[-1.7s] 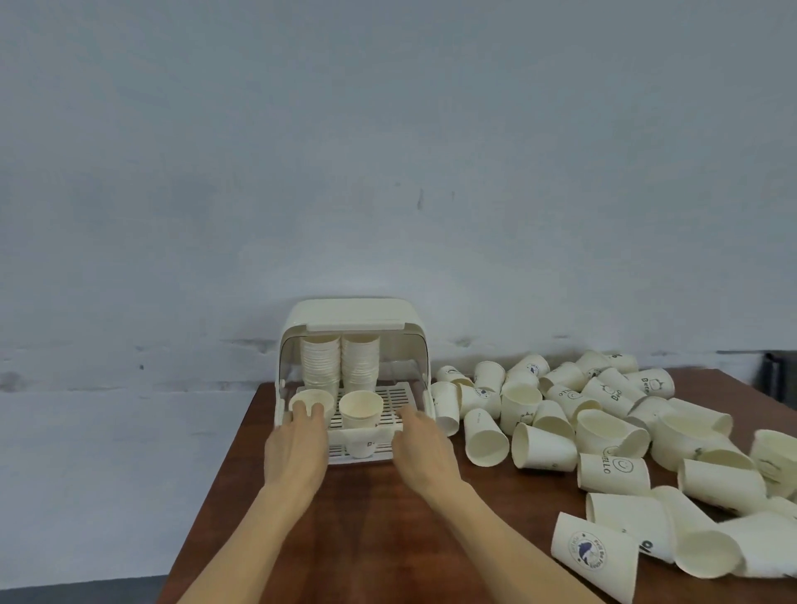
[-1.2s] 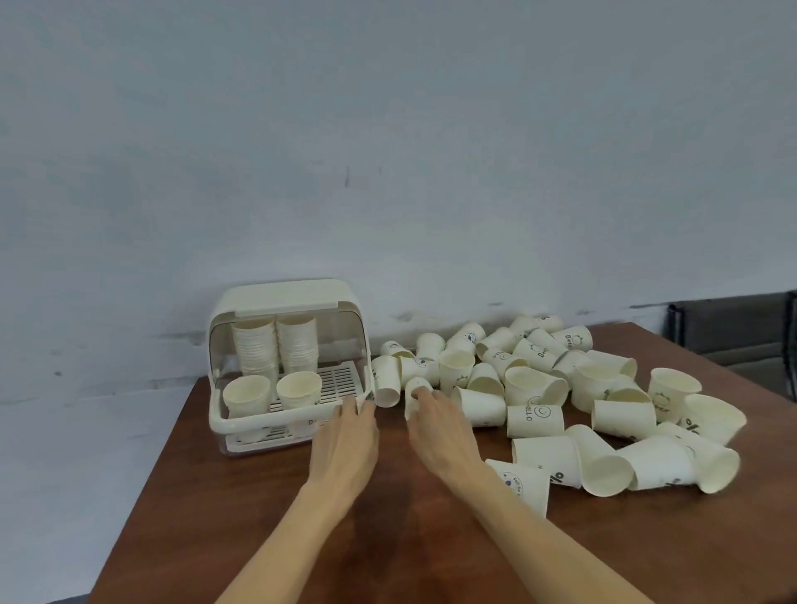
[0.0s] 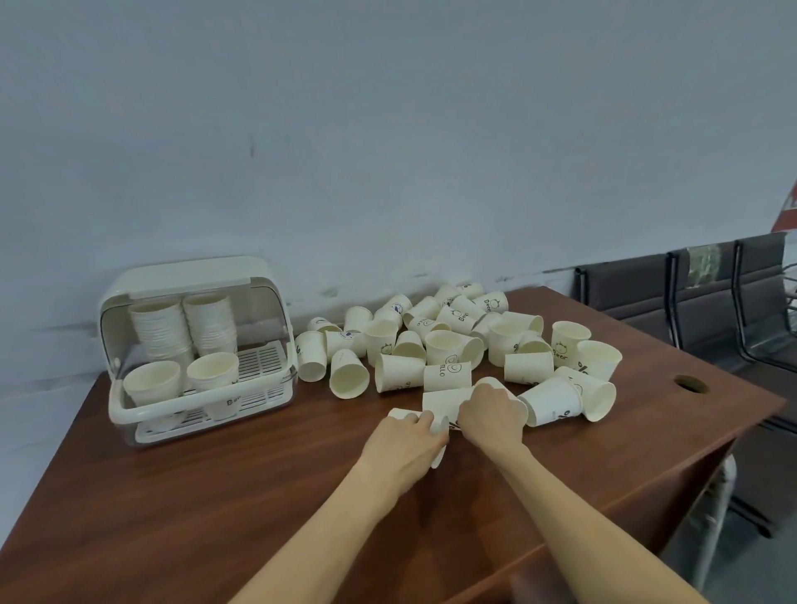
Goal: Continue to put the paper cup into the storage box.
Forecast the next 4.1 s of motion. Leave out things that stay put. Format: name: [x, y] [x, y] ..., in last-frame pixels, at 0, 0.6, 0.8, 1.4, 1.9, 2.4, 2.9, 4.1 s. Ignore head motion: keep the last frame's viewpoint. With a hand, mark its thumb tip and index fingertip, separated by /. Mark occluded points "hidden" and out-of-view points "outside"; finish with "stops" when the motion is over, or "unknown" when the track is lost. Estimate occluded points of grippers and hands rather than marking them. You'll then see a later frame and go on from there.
white paper cup with blue logo: [421, 435] [350, 381] [321, 371] [170, 328] [147, 360] [155, 378] [159, 380] hidden
white paper cup with percent sign: [448, 406] [398, 400] [380, 391] [267, 345] [229, 333] [209, 340] [210, 367] hidden
left hand: [418, 435]/[442, 419] [340, 391]/[343, 378] [315, 376]/[311, 365] [160, 356]/[159, 349] [133, 379]/[137, 370] [141, 395]/[152, 387] [148, 394]/[157, 387] [335, 398]/[332, 370]
right hand: [477, 402]/[476, 405] [418, 385]/[419, 395] [391, 378]/[391, 388] [281, 340]/[282, 348] [247, 335]/[246, 341] [233, 344]/[225, 339] [235, 376]/[226, 370] [370, 379]/[367, 347]

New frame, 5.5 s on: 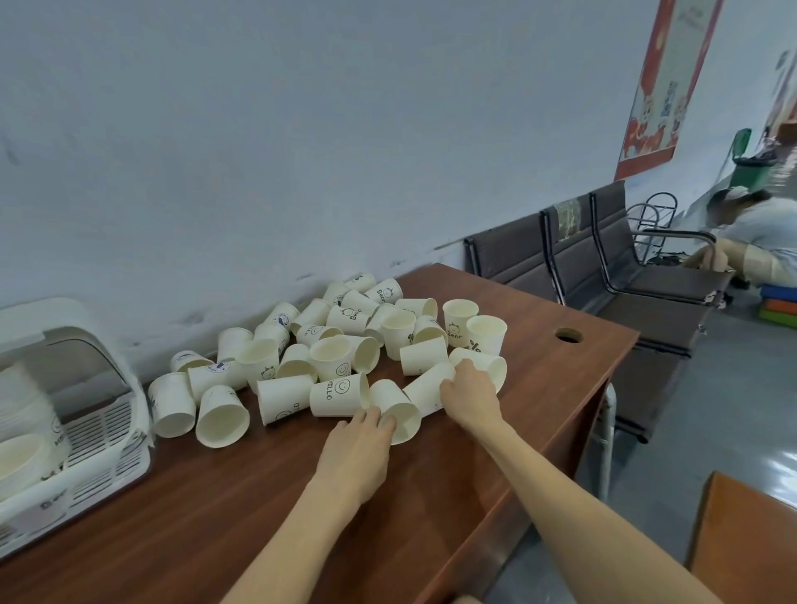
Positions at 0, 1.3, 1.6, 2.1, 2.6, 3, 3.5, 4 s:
white paper cup with blue logo: [395, 410] [234, 382] [105, 408] outside outside outside outside outside
white paper cup with dark print: [430, 389] [297, 340] [214, 357] [29, 408] [29, 443] [43, 454] [31, 459] [28, 454]
left hand: [377, 435]/[391, 414] [206, 383]/[208, 392] [71, 409]/[76, 418] outside outside outside outside outside
right hand: [453, 382]/[456, 383] [294, 344]/[291, 349] [199, 365]/[195, 367] [4, 419]/[3, 424] [6, 448]/[16, 445] [54, 518]/[38, 466] [38, 487]/[26, 440] [37, 477]/[26, 426]

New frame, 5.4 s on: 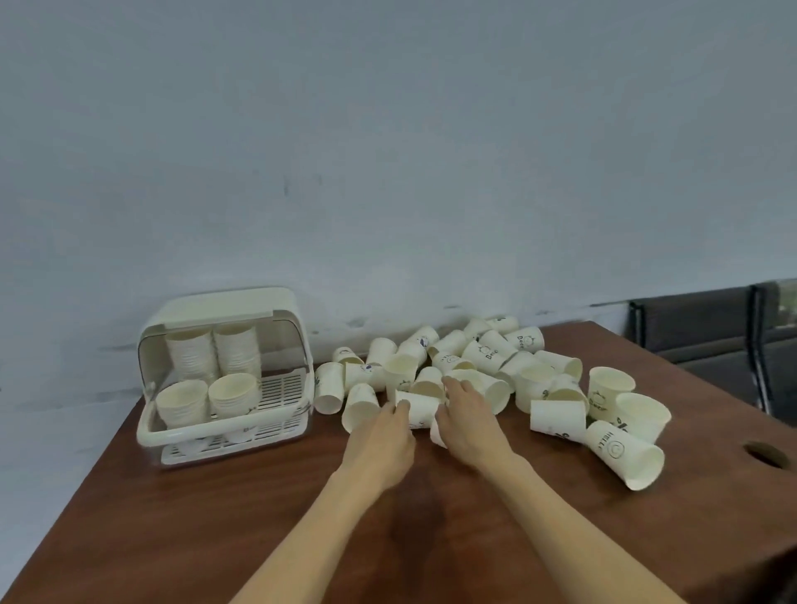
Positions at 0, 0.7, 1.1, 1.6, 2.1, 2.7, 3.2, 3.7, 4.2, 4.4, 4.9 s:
white HELLO smiley paper cup: [625, 455] [625, 455] [625, 455] [623, 453] [646, 461] [494, 387] [310, 368] [176, 355] [159, 369] [164, 373] [179, 395]
white paper cup with percent sign: [640, 420] [640, 420] [644, 414] [647, 419] [660, 408] [544, 372] [378, 350] [253, 351] [235, 382] [235, 391] [234, 390]
left hand: [407, 423]/[407, 404] [554, 453]/[554, 430] [609, 464]/[614, 444] [607, 477]/[619, 456] [608, 461]/[623, 441] [485, 387]/[480, 393] [300, 358]/[300, 368] [167, 360]/[175, 368] [142, 366]/[152, 373] [149, 368]/[157, 373] [170, 398]/[175, 391]
right hand: [443, 404]/[442, 380] [630, 426]/[625, 416] [663, 437]/[652, 425] [673, 442]/[669, 442] [686, 427]/[677, 430] [566, 377]/[558, 382] [389, 350]/[392, 358] [267, 349]/[268, 356] [253, 382]/[245, 379] [259, 396]/[247, 392] [252, 416]/[243, 369]

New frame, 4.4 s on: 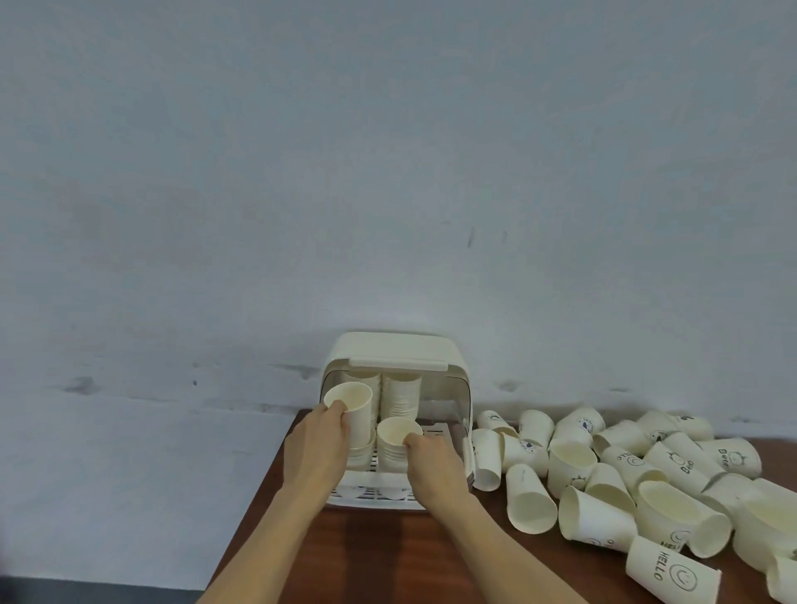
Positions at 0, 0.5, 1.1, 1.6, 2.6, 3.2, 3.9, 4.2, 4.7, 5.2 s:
white HELLO smiley paper cup: [350, 413] [356, 437] hidden hidden hidden hidden hidden hidden hidden hidden
white paper cup with small logo: [529, 499] [529, 499] [529, 499] [529, 499] [529, 499] [539, 491] [483, 462] [395, 404] [354, 431] [352, 439]
white HELLO smiley paper cup: [673, 574] [673, 574] [673, 574] [653, 567] [678, 549] [673, 549] [545, 479] [479, 441] [439, 413] [399, 417]
left hand: [340, 406]/[342, 410] [348, 439]/[348, 430] [438, 485]/[441, 458] [527, 533]/[527, 515] [515, 544]/[517, 511] [518, 527]/[523, 508] [477, 453]/[472, 443] [386, 401]/[388, 396] [335, 434]/[348, 420] [339, 468]/[343, 421]
right hand: [428, 458]/[413, 449] [418, 478]/[412, 422] [500, 490]/[494, 454] [709, 578]/[736, 572] [690, 562]/[684, 555] [682, 565]/[677, 559] [550, 506]/[549, 511] [483, 461]/[483, 459] [444, 431]/[441, 426] [416, 428]/[409, 425]

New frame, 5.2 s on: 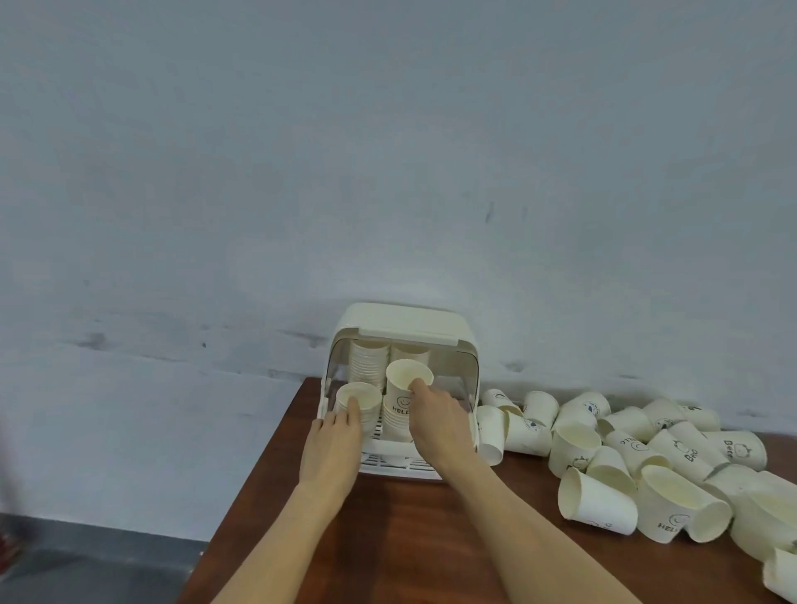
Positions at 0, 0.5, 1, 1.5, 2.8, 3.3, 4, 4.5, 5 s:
white HELLO smiley paper cup: [406, 389] [404, 409] hidden hidden hidden hidden hidden hidden hidden
white paper cup with dark print: [598, 502] [598, 502] [598, 502] [598, 502] [557, 472] [445, 407] [357, 363] [358, 382] [360, 398]
white HELLO smiley paper cup: [666, 504] [666, 504] [666, 504] [666, 491] [637, 467] [498, 398] [410, 396] [402, 408] [404, 406]
left hand: [344, 434]/[350, 389] [354, 446]/[355, 386] [399, 485]/[397, 431] [565, 506]/[559, 494] [554, 452]/[552, 456] [437, 393]/[435, 397] [344, 359]/[347, 357] [351, 373]/[351, 374] [354, 398]/[356, 398]
right hand: [423, 400]/[417, 396] [418, 440]/[414, 402] [517, 463]/[508, 445] [674, 511]/[679, 481] [644, 482]/[634, 481] [497, 404]/[497, 407] [425, 409]/[420, 403] [413, 434]/[411, 413] [443, 432]/[430, 390]

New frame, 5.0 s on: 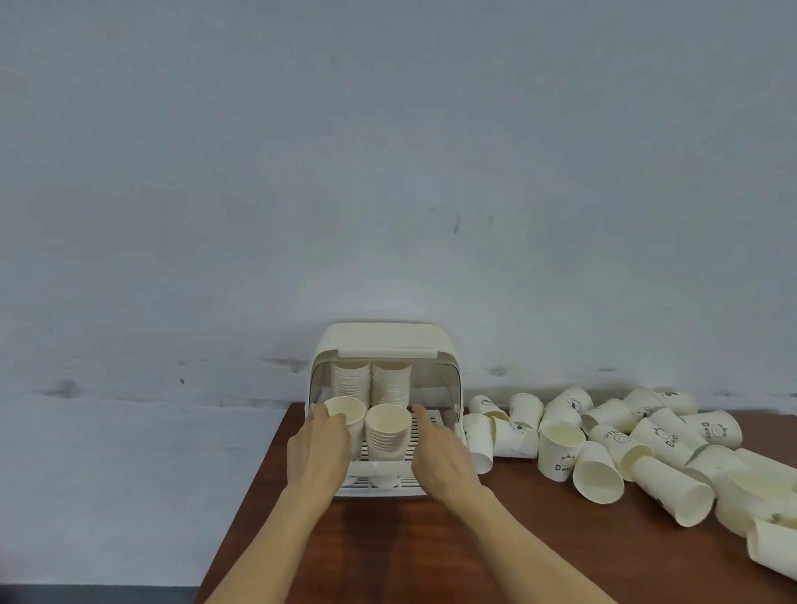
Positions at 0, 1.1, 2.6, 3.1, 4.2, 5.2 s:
white paper cup with Dear print: [559, 451] [559, 451] [534, 457] [510, 446] [340, 383] [344, 414]
white paper cup with dark print: [598, 472] [600, 463] [589, 464] [578, 433] [393, 397] [390, 424]
left hand: [338, 422]/[340, 421] [524, 451]/[524, 442] [527, 453]/[530, 447] [508, 432]/[505, 430] [332, 386]/[329, 387] [334, 426]/[337, 424]
right hand: [430, 447]/[414, 406] [598, 489]/[590, 475] [597, 494]/[585, 485] [590, 459]/[580, 442] [407, 413]/[397, 411] [409, 453]/[397, 436]

